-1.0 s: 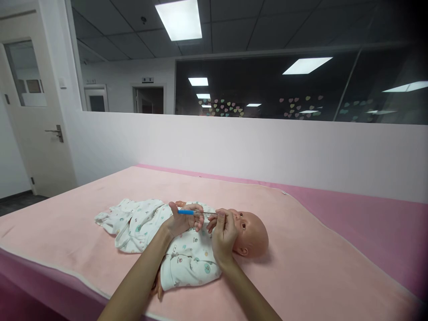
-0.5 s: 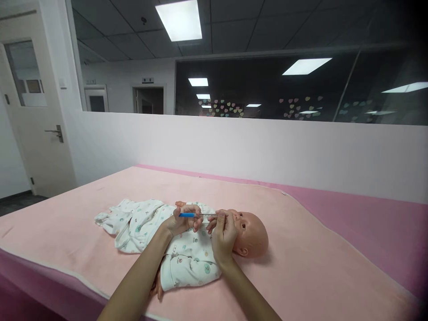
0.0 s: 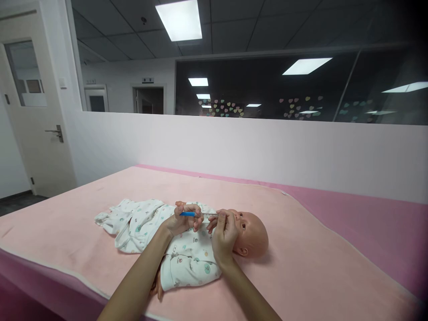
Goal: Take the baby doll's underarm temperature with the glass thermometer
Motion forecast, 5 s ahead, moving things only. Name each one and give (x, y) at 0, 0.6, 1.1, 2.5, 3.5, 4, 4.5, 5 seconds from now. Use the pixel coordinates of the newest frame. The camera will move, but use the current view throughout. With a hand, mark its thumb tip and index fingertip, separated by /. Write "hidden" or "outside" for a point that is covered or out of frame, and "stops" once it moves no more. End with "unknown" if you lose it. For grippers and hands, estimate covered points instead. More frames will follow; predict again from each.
glass thermometer with blue end: (201, 214) (201, 213) (200, 212) (201, 210) (212, 184) (231, 179) (255, 173) (258, 261)
left hand: (182, 205)/(196, 214) (185, 200)/(199, 212) (184, 198)/(197, 211) (183, 194)/(198, 208) (184, 194)/(201, 205) (184, 190)/(198, 200) (189, 192)/(199, 201) (207, 212)/(210, 209)
right hand: (222, 213)/(216, 215) (222, 212)/(217, 214) (220, 213)/(216, 215) (220, 213)/(215, 215) (219, 178)/(222, 183) (246, 152)/(242, 169) (266, 150)/(252, 171) (280, 274)/(272, 269)

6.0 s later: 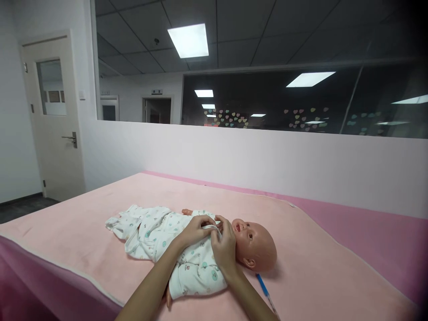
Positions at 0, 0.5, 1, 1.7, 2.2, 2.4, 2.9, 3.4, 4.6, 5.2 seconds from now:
left hand: (215, 230)/(218, 228) (218, 230)/(220, 230) (218, 231)/(219, 231) (216, 230)/(218, 229) (218, 231)/(215, 230) (218, 231)/(216, 230) (215, 229)/(220, 227) (217, 231)/(220, 229) (201, 234)/(202, 231) (200, 236)/(201, 233)
right hand: (216, 228)/(214, 216) (220, 231)/(215, 223) (222, 233)/(214, 225) (220, 230)/(215, 224) (219, 235)/(213, 224) (220, 236)/(214, 225) (220, 231)/(214, 225) (219, 233)/(214, 225) (212, 234)/(206, 229) (207, 231)/(204, 232)

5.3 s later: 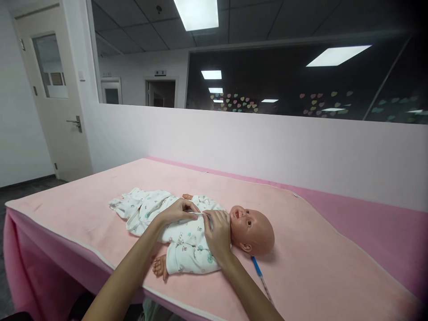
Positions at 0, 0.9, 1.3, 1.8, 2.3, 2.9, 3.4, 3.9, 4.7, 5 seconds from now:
left hand: (199, 218)/(199, 216) (197, 217)/(200, 216) (198, 216)/(198, 216) (198, 216)/(200, 215) (199, 220)/(200, 216) (200, 217)/(195, 214) (179, 222)/(182, 219) (182, 216)/(181, 215) (182, 225)/(186, 217) (181, 222)/(186, 216)

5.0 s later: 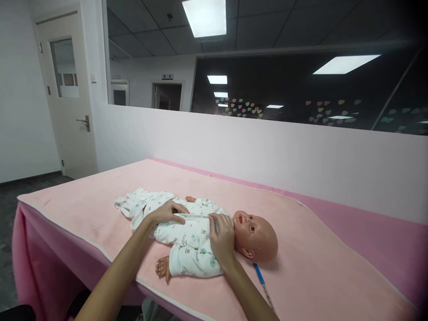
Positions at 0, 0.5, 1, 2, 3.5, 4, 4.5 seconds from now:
glass thermometer with blue end: (264, 284) (264, 284) (264, 284) (264, 284) (264, 284) (264, 284) (240, 249)
left hand: (185, 225)/(190, 219) (186, 219)/(188, 218) (187, 215)/(188, 215) (187, 216)/(187, 220) (219, 222)/(228, 223) (215, 209)/(216, 214) (213, 205)/(216, 206)
right hand: (212, 218)/(209, 218) (212, 218)/(208, 218) (212, 219)/(208, 218) (213, 219)/(209, 218) (220, 233)/(211, 230) (274, 304)/(273, 300) (255, 267)/(250, 264)

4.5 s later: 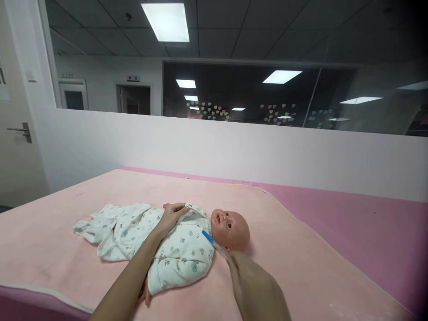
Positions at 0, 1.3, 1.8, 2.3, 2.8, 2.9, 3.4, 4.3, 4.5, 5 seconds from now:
left hand: (189, 209)/(193, 208) (184, 200)/(186, 202) (187, 206)/(180, 212) stops
right hand: (230, 259)/(226, 258) (201, 218)/(197, 221) (204, 221)/(202, 224) (234, 207)/(225, 216) (232, 213)/(224, 210) (232, 213)/(223, 214) (232, 213)/(225, 207) (231, 213)/(224, 213) (232, 212)/(225, 210) (232, 212)/(225, 216)

